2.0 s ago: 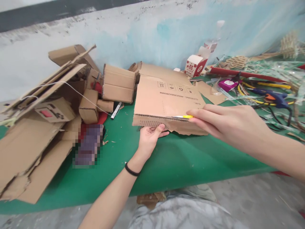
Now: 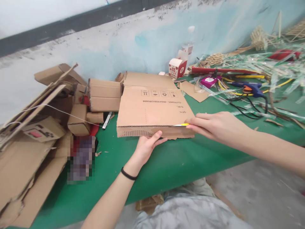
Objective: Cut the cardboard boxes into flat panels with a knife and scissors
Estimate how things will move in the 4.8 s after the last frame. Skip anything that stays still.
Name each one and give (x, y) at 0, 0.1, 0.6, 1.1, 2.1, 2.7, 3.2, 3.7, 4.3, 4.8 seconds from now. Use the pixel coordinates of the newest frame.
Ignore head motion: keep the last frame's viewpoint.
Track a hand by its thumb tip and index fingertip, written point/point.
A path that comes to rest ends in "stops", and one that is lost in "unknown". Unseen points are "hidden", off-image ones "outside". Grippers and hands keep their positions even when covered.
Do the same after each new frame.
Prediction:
yellow utility knife: (185, 125) (187, 124) (189, 124) (177, 125) (192, 126) (198, 124) (204, 123) (195, 125) (209, 125) (226, 124)
left hand: (163, 132)/(163, 131) (164, 132)/(161, 129) (159, 131)/(158, 129) (160, 131)/(157, 129) (161, 131)/(157, 131) (160, 132)/(157, 131) (162, 132)/(158, 131) (161, 131)/(157, 130) (161, 131)/(156, 130) (157, 132)/(153, 130)
right hand: (190, 127)/(191, 126) (191, 127)/(194, 126) (195, 127)/(193, 124) (182, 126)/(182, 124) (198, 127)/(199, 126) unknown

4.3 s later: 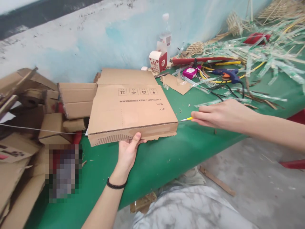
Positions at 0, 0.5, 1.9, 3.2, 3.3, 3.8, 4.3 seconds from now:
large printed cardboard sheet: (131, 107) (130, 108) hidden (140, 145) (138, 146) stops
yellow utility knife: (190, 119) (205, 116) hidden (188, 111) (188, 111) (168, 96) (155, 96)
left hand: (142, 133)/(138, 132) (136, 134)/(135, 132) (82, 114)/(67, 100) (90, 165)/(90, 158) (114, 145)/(117, 137) (153, 108)/(146, 98) (153, 108)/(147, 99)
right hand: (195, 121)/(199, 120) (210, 117)/(206, 115) unknown

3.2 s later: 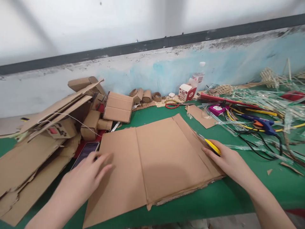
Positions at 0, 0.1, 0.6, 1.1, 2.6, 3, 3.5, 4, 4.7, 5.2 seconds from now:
yellow utility knife: (211, 146) (211, 146) (193, 124) (179, 120) (180, 120) (180, 120) (178, 120) (178, 121) (180, 123) (181, 125)
left hand: (111, 163)/(111, 157) (136, 153)/(138, 146) (175, 130)/(170, 119) stops
right hand: (204, 148)/(205, 143) (205, 147)/(205, 143) (189, 125)/(188, 118) (179, 122)/(177, 117) (180, 122)/(177, 117) (180, 120)/(178, 116) (179, 121)/(176, 118) (180, 123)/(177, 119) (181, 124)/(179, 121) (184, 128)/(181, 123)

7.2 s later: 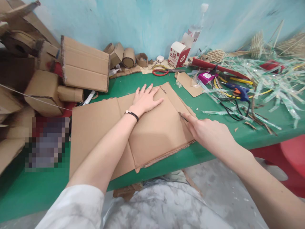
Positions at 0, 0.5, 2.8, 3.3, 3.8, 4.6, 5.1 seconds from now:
yellow utility knife: (184, 118) (189, 126) (237, 134) (190, 94) (210, 86) (169, 88) (194, 102)
narrow cardboard strip: hidden hidden (186, 112) (187, 116) (201, 114) (205, 120) (205, 120)
right hand: (189, 124)/(184, 114) (197, 134)/(189, 120) (220, 136)/(217, 131) (179, 104)/(185, 106) (194, 94)/(198, 100) (161, 92)/(164, 93) (182, 109)/(176, 111)

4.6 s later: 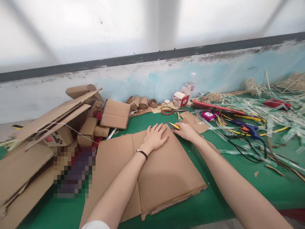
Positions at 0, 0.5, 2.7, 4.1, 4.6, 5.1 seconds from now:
large printed cardboard sheet: (143, 170) (143, 170) hidden hidden (93, 118) (102, 113)
yellow utility knife: (176, 127) (195, 142) (187, 140) (190, 146) stops
red and yellow handled scissors: (170, 111) (170, 111) (170, 111) (170, 111) (170, 111) (163, 111)
right hand: (170, 129)/(173, 128) (187, 147)/(184, 147) (184, 140)/(183, 135) (204, 110)/(226, 92) (183, 117)/(180, 118) (159, 110)/(160, 106)

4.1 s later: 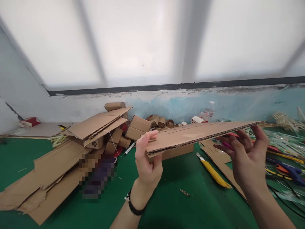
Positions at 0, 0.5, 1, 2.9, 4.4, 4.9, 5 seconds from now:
large printed cardboard sheet: (186, 139) (152, 129) (138, 126) (194, 153) (177, 169) (173, 172) (171, 168)
red and yellow handled scissors: (192, 133) (192, 133) (182, 131) hidden (287, 183) (243, 167) (238, 164)
right hand: (229, 136)/(251, 123) (205, 141)/(201, 142) (178, 130)/(179, 126) unknown

